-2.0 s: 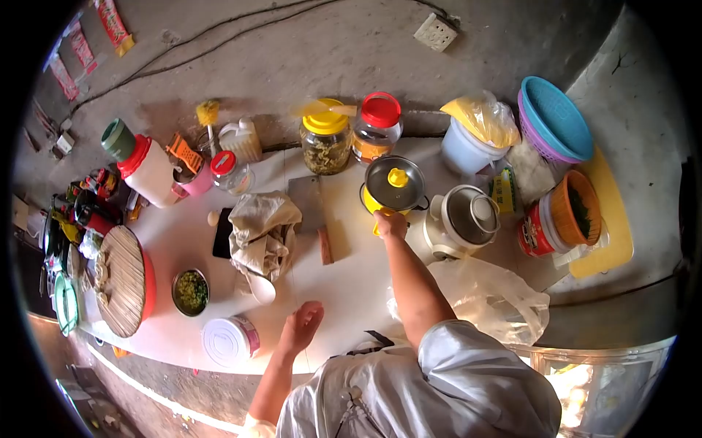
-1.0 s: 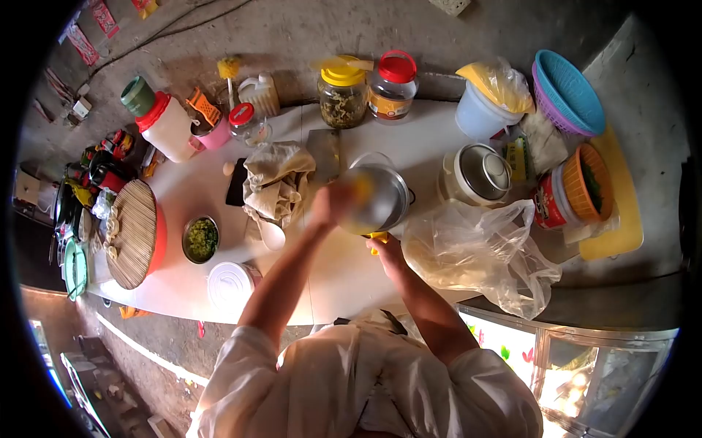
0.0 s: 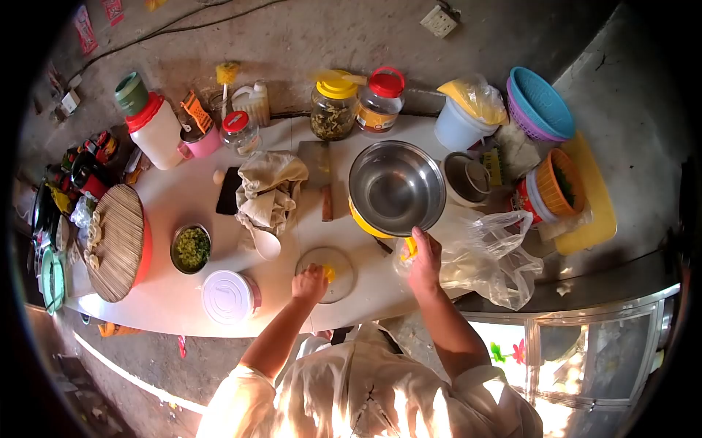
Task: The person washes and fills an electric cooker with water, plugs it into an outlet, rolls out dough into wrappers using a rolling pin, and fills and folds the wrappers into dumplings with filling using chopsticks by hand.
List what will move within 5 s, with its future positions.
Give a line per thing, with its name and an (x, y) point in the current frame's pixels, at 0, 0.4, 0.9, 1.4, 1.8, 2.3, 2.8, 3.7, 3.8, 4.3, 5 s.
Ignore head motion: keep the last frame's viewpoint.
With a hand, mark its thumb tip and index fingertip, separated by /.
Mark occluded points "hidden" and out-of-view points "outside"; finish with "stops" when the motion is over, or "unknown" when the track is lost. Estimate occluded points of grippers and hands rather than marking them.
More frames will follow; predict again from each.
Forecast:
yellow electric cooker pot: (396, 192) (432, 254) outside outside hidden hidden hidden hidden hidden hidden hidden
glass lid with yellow knob: (326, 275) (311, 270) (311, 270) hidden hidden hidden hidden hidden hidden hidden hidden
left hand: (327, 279)/(320, 272) (318, 331)/(307, 328) (305, 427)/(301, 427) outside unknown
right hand: (417, 227)/(410, 239) (497, 284)/(489, 284) outside unknown

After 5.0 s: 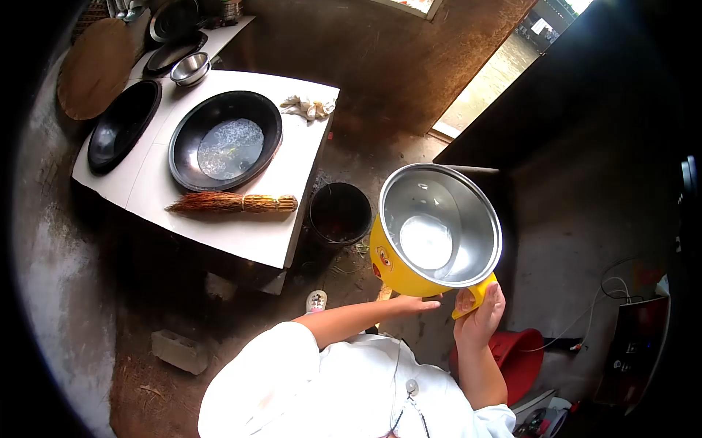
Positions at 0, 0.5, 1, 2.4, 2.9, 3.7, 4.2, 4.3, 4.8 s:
yellow electric cooker pot: (435, 231) (387, 237) (397, 217) (396, 120) (377, 120) (351, 80) (340, 78) (344, 76) (350, 72)
white dishcloth: (309, 107) (309, 107) (309, 107) (309, 107) (309, 107) outside (346, 23) (341, 62) (321, 87)
left hand: (436, 309)/(438, 298) (401, 312)/(405, 300) (395, 249)/(404, 260) (416, 131)/(425, 134) (400, 120)/(406, 116) (371, 81)/(376, 84) (359, 74)/(360, 80) (360, 71)/(358, 76) (367, 65)/(364, 71)
right hand: (493, 275)/(472, 281) (407, 232)/(406, 248) (418, 235)/(414, 246) (438, 93)/(437, 93) (324, 93)/(305, 88) outside outside/(333, 8) (336, 42)/(334, 45) (348, 92)/(347, 98)

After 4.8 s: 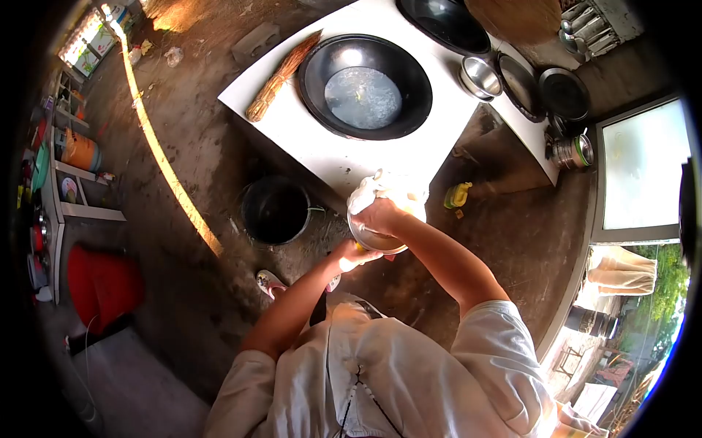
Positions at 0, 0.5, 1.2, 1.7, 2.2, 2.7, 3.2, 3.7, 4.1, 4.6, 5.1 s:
yellow electric cooker pot: (382, 221) (388, 212) (384, 210) (387, 208) (387, 210) (390, 205) (389, 202) (362, 203) (325, 214) (232, 193) (222, 188)
white dishcloth: (387, 194) (406, 213) (412, 213) (404, 203) (388, 194) (395, 229) (415, 209) (384, 198) (346, 198) (387, 181) (381, 185)
left hand: (386, 254)/(384, 252) (386, 247)/(383, 244) (386, 245)/(386, 239) (390, 245)/(387, 242) (388, 244)/(387, 239) (383, 244)/(380, 242) (385, 236)/(383, 234) (363, 242)/(355, 249) (323, 248)/(318, 253) (242, 230)/(229, 234) (225, 231)/(214, 222)
right hand: (366, 226)/(358, 223) (373, 219)/(375, 220) (403, 232)/(388, 224) (376, 225)/(361, 214) (377, 196)/(370, 189) (371, 224)/(368, 218) (405, 206)/(399, 199) (345, 215)/(331, 199) (341, 204)/(332, 198) (404, 160)/(395, 149) (374, 203)/(377, 175)

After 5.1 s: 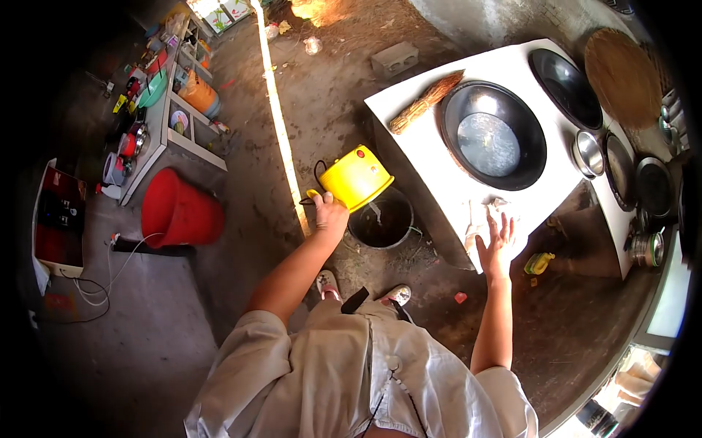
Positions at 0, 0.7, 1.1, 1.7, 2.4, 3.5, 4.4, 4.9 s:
yellow electric cooker pot: (355, 178) (189, 205) (138, 235) (128, 244) (123, 239) (126, 232) (194, 119) (242, 123)
left hand: (343, 215)/(336, 204) (199, 217)/(199, 216) (141, 237)/(146, 240) (129, 241)/(135, 243) (124, 237)/(129, 241) (126, 238)/(131, 243) (181, 136)/(182, 143) (222, 134)/(222, 138)
right hand: (479, 238)/(490, 215) (318, 210)/(331, 204) (236, 150)/(242, 150) (118, 216)/(116, 217) (115, 233)/(114, 233) (135, 198)/(137, 191) (233, 169)/(244, 164) (253, 205)/(266, 205)

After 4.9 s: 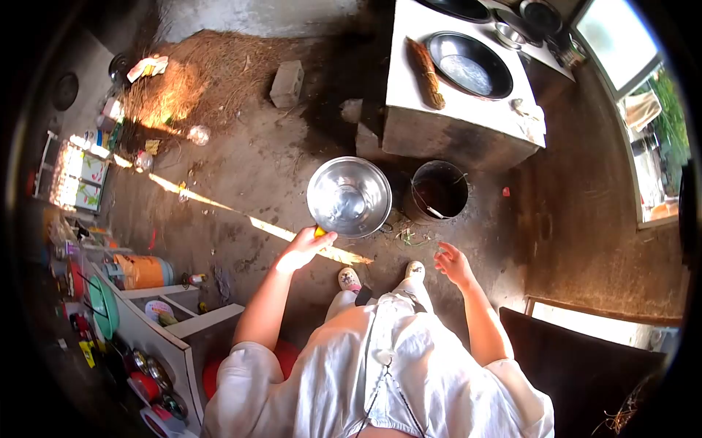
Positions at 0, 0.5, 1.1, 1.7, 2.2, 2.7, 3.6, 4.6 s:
yellow electric cooker pot: (349, 198) (427, 173) (374, 163) (197, 403) outside outside outside outside
left hand: (334, 236)/(332, 241) (439, 200)/(424, 198) (398, 197)/(379, 192) (209, 409)/(218, 404) outside outside outside outside
right hand: (437, 255)/(439, 245) (482, 263)/(482, 254) (452, 234)/(448, 226) (263, 305)/(259, 298) (155, 390)/(158, 392) unknown

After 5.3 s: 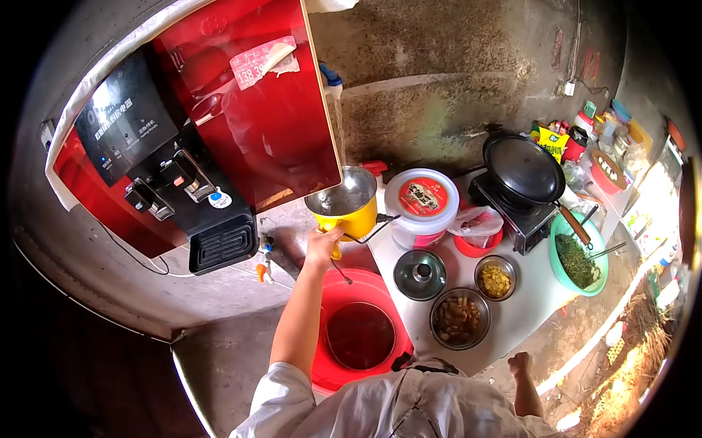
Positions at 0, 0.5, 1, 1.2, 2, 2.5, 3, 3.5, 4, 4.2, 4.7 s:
right hand: (511, 361)/(513, 362) (515, 372)/(517, 362) (514, 364)/(513, 364) (510, 353)/(513, 354) (501, 362)/(506, 362) (497, 363)/(502, 362) (496, 364)/(499, 363) stops

